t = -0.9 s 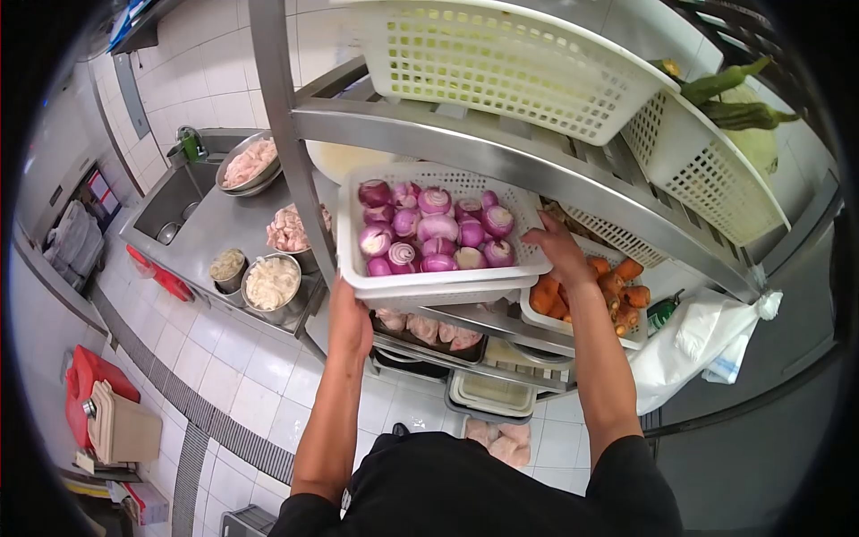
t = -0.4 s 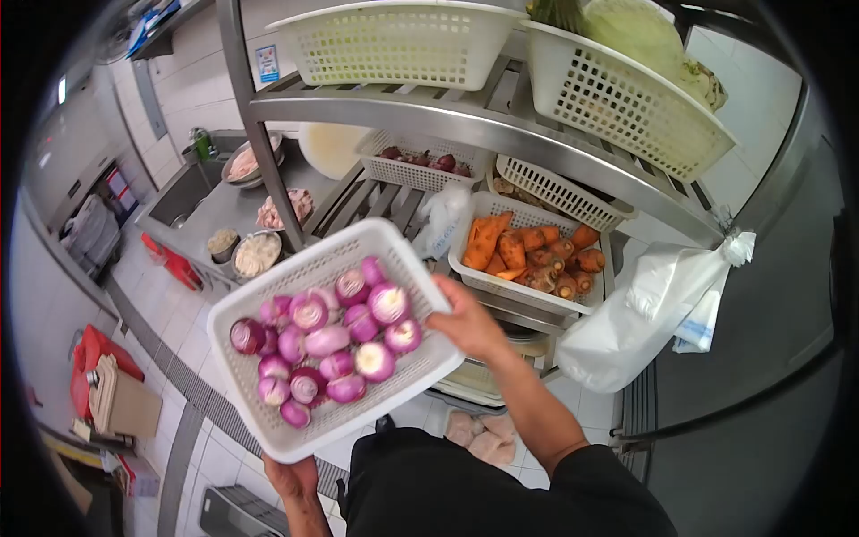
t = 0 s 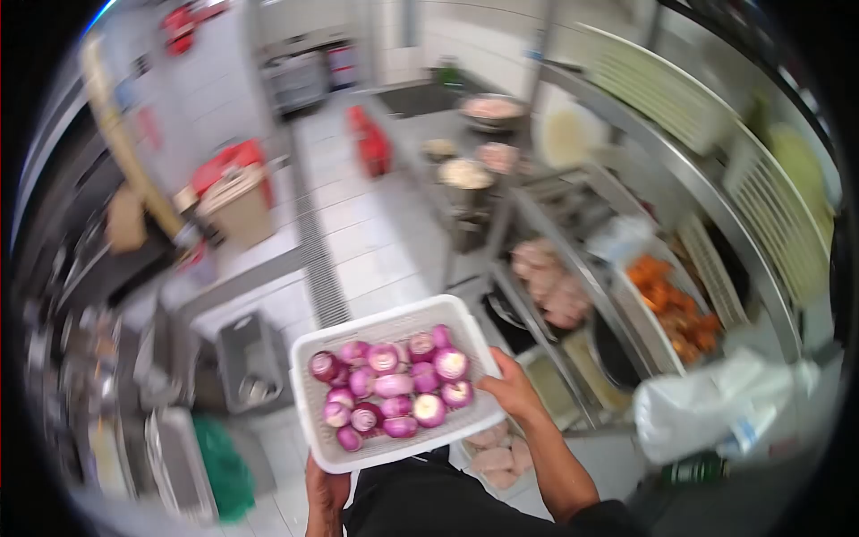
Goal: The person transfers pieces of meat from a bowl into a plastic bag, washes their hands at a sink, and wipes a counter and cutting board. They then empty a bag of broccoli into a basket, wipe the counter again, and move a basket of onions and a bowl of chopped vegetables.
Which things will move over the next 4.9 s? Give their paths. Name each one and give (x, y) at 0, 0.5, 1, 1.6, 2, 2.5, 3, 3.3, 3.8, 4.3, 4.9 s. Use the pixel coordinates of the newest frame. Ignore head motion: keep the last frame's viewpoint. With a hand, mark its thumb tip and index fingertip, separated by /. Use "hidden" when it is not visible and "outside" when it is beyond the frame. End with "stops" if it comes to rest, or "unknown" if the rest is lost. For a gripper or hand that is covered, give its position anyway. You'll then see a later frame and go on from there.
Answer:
white plastic basket of peeled red onions: (393, 383) outside outside hidden hidden hidden hidden (72, 452) stops
left hand: (319, 449)/(327, 427) outside unknown
right hand: (480, 383)/(473, 351) outside/(231, 521) outside unknown

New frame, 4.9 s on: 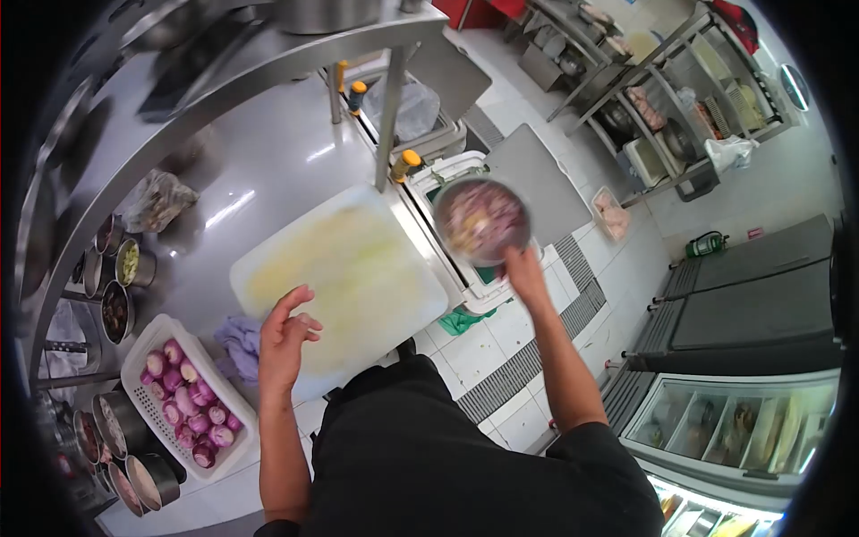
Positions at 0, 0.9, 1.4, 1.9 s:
small stainless steel bowl: (481, 223) (508, 231) (366, 261) (348, 284)
purple cleaning cloth: (242, 344) (242, 344) (247, 340) (409, 275)
left hand: (306, 321)/(305, 290) (340, 342)/(336, 330) (258, 355)/(250, 357) (309, 269)/(302, 258)
right hand: (505, 251)/(497, 250) (522, 244)/(527, 235) (398, 253)/(407, 239) (426, 251)/(410, 238)

